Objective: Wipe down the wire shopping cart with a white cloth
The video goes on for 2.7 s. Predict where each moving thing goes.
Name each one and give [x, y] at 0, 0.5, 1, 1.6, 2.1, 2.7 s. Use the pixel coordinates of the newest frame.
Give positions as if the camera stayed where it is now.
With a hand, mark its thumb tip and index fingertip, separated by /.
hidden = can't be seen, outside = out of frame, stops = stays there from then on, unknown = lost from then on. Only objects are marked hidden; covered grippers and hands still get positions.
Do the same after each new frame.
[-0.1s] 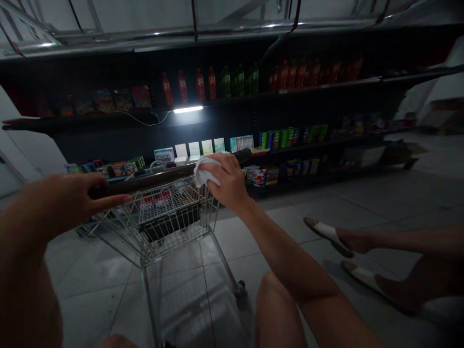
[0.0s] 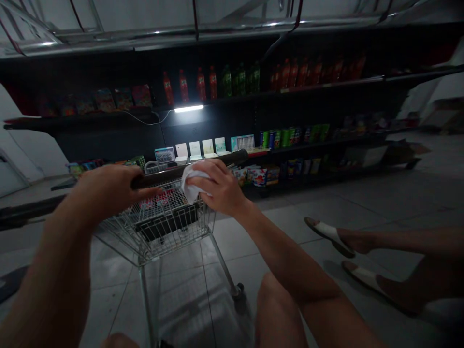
white cloth: [192, 183] [230, 165] [204, 189] [179, 220] [184, 209] [169, 208]
wire shopping cart: [170, 215] [169, 215] [153, 220] [146, 231] [154, 230] [148, 225]
left hand: [156, 196]/[137, 186] [185, 179]/[166, 176] [148, 191]/[131, 187] [168, 199]/[139, 196] [179, 191]/[154, 185] [136, 197]/[127, 183]
right hand: [206, 181]/[190, 179] [229, 166]/[225, 155] [201, 189]/[199, 177] [177, 224]/[181, 212] [185, 214]/[184, 204] [171, 215]/[165, 207]

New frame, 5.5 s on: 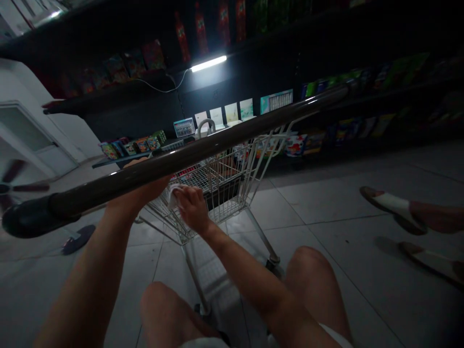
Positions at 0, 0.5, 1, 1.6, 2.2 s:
white cloth: [175, 196] [194, 192] [198, 212] [208, 208] [224, 203]
left hand: [170, 168]/[171, 172] [179, 165]/[179, 164] unknown
right hand: [178, 205]/[172, 195] [195, 202]/[193, 192] [199, 217]/[195, 211] [207, 217]/[203, 210] [225, 206]/[222, 199]

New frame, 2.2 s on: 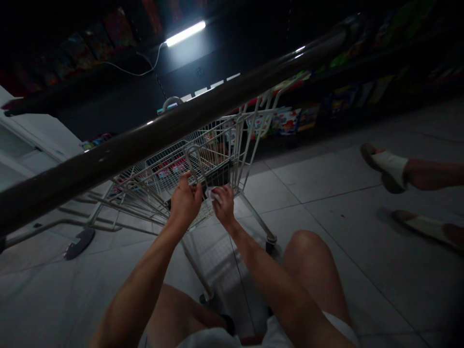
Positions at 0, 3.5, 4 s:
white cloth: [213, 195] [237, 177] [237, 149]
right hand: [215, 198]/[211, 191] [237, 169]/[240, 169] [234, 158]/[234, 145]

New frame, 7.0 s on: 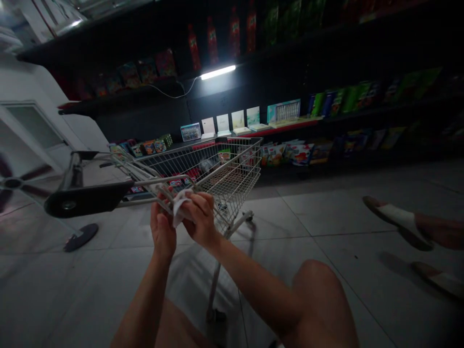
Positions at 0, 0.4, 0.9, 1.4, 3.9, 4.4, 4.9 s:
white cloth: [181, 207] [194, 221] [134, 200] [150, 198] [230, 224] [221, 201] [224, 178]
left hand: [160, 214]/[163, 190] [150, 205]/[154, 191] stops
right hand: [180, 214]/[176, 203] [197, 221]/[190, 217] [141, 201]/[127, 202] [152, 205]/[139, 203] [233, 227]/[227, 221] [224, 205]/[218, 199] [228, 185]/[220, 179]

